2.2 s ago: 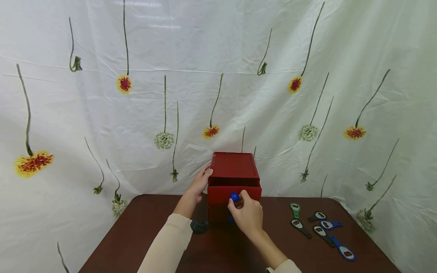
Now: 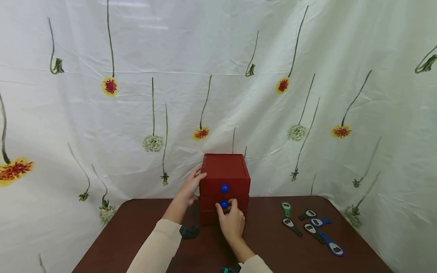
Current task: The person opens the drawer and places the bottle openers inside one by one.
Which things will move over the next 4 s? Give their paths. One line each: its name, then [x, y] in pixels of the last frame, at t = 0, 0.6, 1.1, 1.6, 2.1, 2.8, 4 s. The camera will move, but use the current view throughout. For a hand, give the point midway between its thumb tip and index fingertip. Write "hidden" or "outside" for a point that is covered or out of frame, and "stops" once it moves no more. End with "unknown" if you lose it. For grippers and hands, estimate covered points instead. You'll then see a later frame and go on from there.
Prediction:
red drawer with blue knob: [224, 203] [225, 203] [225, 204] [225, 206] [224, 209] [225, 209] [227, 215]
right hand: [214, 203] [214, 206] [215, 207] [215, 211] [214, 215] [214, 218] [216, 227]

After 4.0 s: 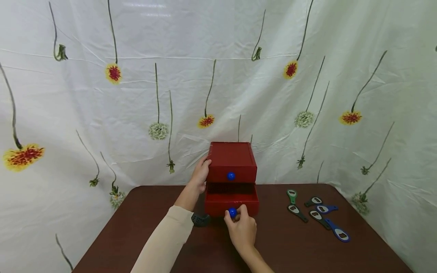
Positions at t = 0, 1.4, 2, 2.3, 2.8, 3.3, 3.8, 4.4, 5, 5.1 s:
right hand: [222, 214] [222, 227] [222, 228] [226, 228] [244, 223] [264, 210] [281, 202] [286, 206] stops

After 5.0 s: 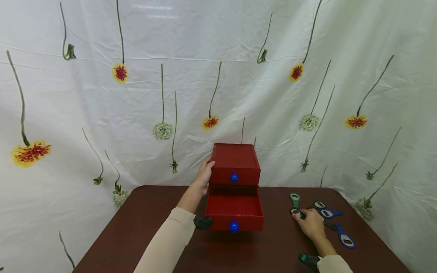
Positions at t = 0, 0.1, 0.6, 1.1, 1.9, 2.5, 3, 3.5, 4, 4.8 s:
black bottle opener: [300, 215] [300, 215] [299, 214] [290, 203] [270, 190] [238, 195] [224, 199] [222, 202] stops
right hand: [288, 212] [288, 212] [287, 213] [279, 201] [256, 190] [226, 195] [212, 200] [210, 192] [216, 192] [241, 186]

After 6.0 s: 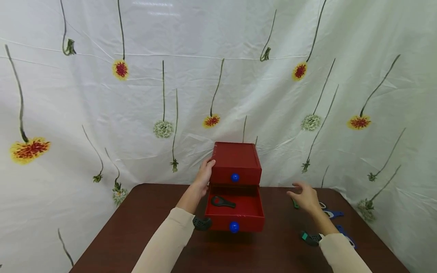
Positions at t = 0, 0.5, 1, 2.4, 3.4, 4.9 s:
green bottle opener: [296, 203] [296, 199] [297, 199] [288, 190] [276, 184] [241, 191]
right hand: [281, 188] [286, 199] [289, 204] [282, 193] [271, 189] [237, 194]

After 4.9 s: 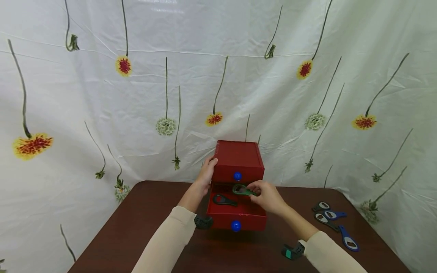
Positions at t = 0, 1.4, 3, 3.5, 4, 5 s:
blue bottle opener: [348, 240] [348, 240] [346, 235] [346, 231] [347, 227] [304, 201]
right hand: [240, 193] [272, 192] [335, 239] unknown

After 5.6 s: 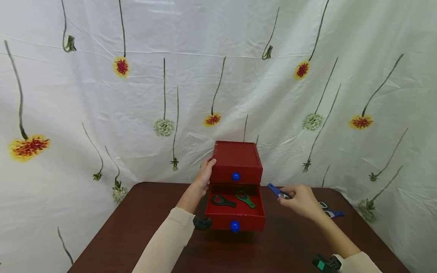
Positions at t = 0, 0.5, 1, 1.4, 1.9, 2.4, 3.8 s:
blue bottle opener: [278, 192] [251, 194] [242, 194] [242, 207] stops
right hand: [270, 195] [243, 199] [234, 199] [234, 193] [236, 197] [234, 208] [224, 227]

